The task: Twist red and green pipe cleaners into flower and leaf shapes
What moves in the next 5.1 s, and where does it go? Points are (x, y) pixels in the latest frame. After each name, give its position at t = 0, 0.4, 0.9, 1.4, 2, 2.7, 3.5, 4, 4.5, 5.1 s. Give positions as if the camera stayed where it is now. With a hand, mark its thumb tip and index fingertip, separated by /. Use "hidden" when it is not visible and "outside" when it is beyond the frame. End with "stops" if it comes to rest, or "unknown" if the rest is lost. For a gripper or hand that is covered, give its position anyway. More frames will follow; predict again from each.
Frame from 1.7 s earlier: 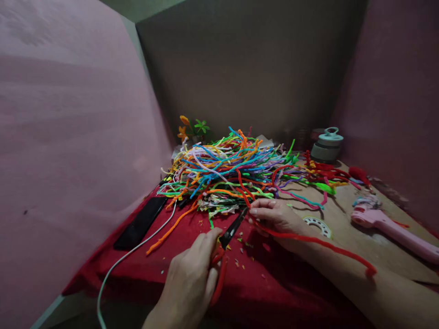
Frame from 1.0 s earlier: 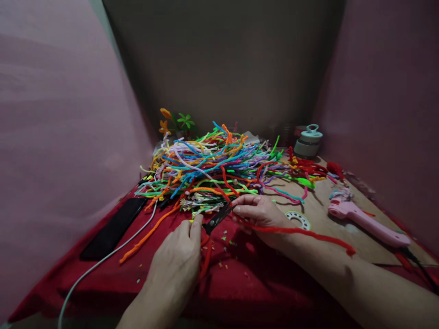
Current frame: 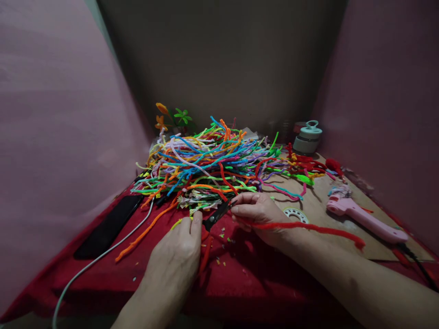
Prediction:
scissors with yellow and red handles: (208, 226) (210, 229) (145, 237) (149, 229) (154, 217) stops
red pipe cleaner: (280, 226) (278, 220) (276, 220) (280, 223) (253, 224) (230, 225) (241, 231) (245, 232) stops
left hand: (185, 236)/(198, 214) (195, 242)/(205, 219) (146, 248)/(144, 248) unknown
right hand: (231, 211)/(233, 208) (232, 212)/(234, 209) (231, 210)/(231, 209) (230, 208)/(233, 210) (227, 218)/(229, 222) (226, 226)/(221, 231) (229, 228)/(218, 220) (224, 218)/(227, 224) stops

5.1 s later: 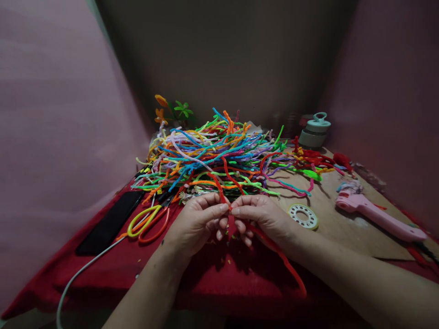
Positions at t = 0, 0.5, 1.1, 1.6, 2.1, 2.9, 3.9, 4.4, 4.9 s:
scissors with yellow and red handles: (155, 214) (155, 214) (157, 214) (143, 223) (191, 237) (198, 233) (184, 229) (155, 223) (154, 224)
red pipe cleaner: (252, 228) (252, 228) (253, 231) (257, 228) (256, 224) (258, 229) (261, 227) (262, 227) (265, 224)
left hand: (229, 205)/(229, 209) (231, 211)/(230, 209) (157, 221)/(154, 221) (131, 236)/(131, 223) (178, 247)/(188, 225) (177, 240)/(192, 220) (177, 239)/(184, 218) (155, 228)/(149, 232) (197, 213)/(196, 203)
right hand: (231, 212)/(233, 218) (231, 211)/(234, 216) (231, 211)/(233, 212) (234, 210)/(235, 210) (235, 210)/(233, 206) (234, 214)/(231, 210) (235, 215)/(232, 211) (231, 208)/(237, 212) (233, 209)/(235, 216)

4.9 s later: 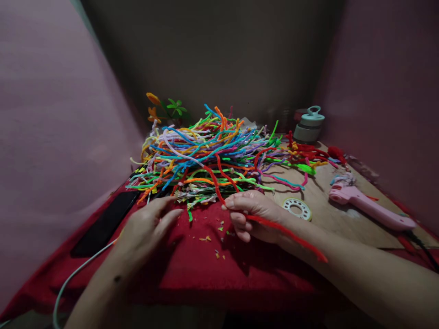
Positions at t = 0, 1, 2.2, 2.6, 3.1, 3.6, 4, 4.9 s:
scissors with yellow and red handles: (147, 223) (138, 226) stops
red pipe cleaner: (257, 219) (214, 211) (217, 197) (215, 199) (210, 199) (205, 201) (206, 207) (201, 195)
left hand: (191, 211)/(190, 201) (177, 168)/(180, 165) (214, 194)/(214, 194) (213, 194)/(212, 195) (194, 181)/(197, 182) (180, 178)/(181, 178) (171, 170)/(172, 171) (141, 179)/(145, 177)
right hand: (225, 206)/(228, 212) (222, 213)/(223, 216) (228, 205)/(221, 213) (225, 209)/(217, 215) (223, 209)/(217, 217) (222, 212)/(216, 222) (220, 219)/(218, 230) (248, 185)/(238, 179)

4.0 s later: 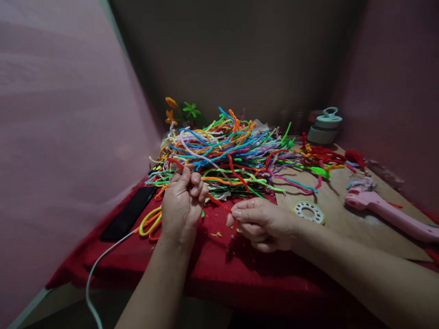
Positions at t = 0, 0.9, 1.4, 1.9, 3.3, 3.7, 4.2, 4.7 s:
red pipe cleaner: (218, 203) (214, 192) (223, 175) (226, 189) (244, 171) (234, 183) (236, 170) (233, 173)
left hand: (187, 168)/(188, 168) (160, 175)/(164, 173) (168, 183)/(172, 181) (182, 178)/(184, 184) (234, 160)/(227, 165) (229, 161)/(222, 167) (220, 158)/(219, 160) (236, 173)/(237, 178)
right hand: (231, 215)/(229, 225) (259, 184)/(249, 178) (276, 152)/(274, 154) (273, 152)/(274, 169) (247, 181)/(241, 185) (236, 191)/(238, 204) (241, 186)/(250, 203) (248, 180)/(235, 199)

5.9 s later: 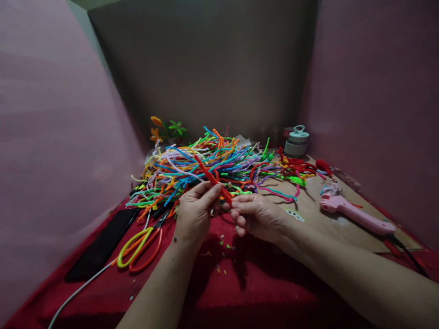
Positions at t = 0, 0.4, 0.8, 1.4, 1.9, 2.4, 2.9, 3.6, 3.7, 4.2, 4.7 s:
red pipe cleaner: (215, 184) (213, 184) (213, 184) (215, 185) (220, 188) (223, 187) (224, 188) (226, 191) (227, 193) (232, 206) (224, 216)
left hand: (222, 187)/(224, 187) (226, 191)/(224, 195) (226, 191)/(226, 193) (226, 189)/(219, 192) (227, 191)/(221, 192) (231, 195)/(225, 196) (233, 196)/(227, 196) (228, 204)/(232, 200) (227, 207)/(233, 204) (224, 224)/(221, 235) (221, 218)/(217, 218)
right hand: (231, 210)/(231, 208) (231, 207)/(229, 212) (231, 207)/(229, 211) (226, 205)/(232, 216) (228, 208)/(230, 216) (229, 208)/(231, 217) (228, 213)/(231, 216) (233, 211)/(238, 214) (234, 215)/(240, 218) (233, 225)/(231, 233) (237, 224)/(232, 234)

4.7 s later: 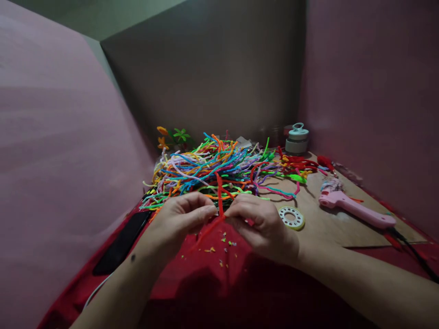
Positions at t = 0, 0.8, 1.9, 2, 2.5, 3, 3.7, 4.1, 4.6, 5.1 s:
red pipe cleaner: (219, 214) (231, 194) (230, 202) (231, 206) (230, 215) (225, 216) (228, 204) (228, 203) (227, 207) (229, 207)
left hand: (217, 215)/(214, 216) (231, 199)/(225, 210) (224, 198)/(225, 206) (225, 201)/(225, 208) (227, 201)/(228, 207) (227, 203)/(227, 205) (228, 197)/(225, 202) (226, 197)/(225, 203) (228, 198)/(228, 205) (229, 199)/(229, 207)
right hand: (231, 221)/(227, 229) (233, 207)/(232, 215) (232, 196)/(231, 206) (230, 202)/(233, 211) (228, 213)/(233, 215) (228, 209)/(233, 213) (227, 210)/(226, 217) (228, 210)/(229, 213) (226, 214)/(229, 220) (226, 215)/(231, 222)

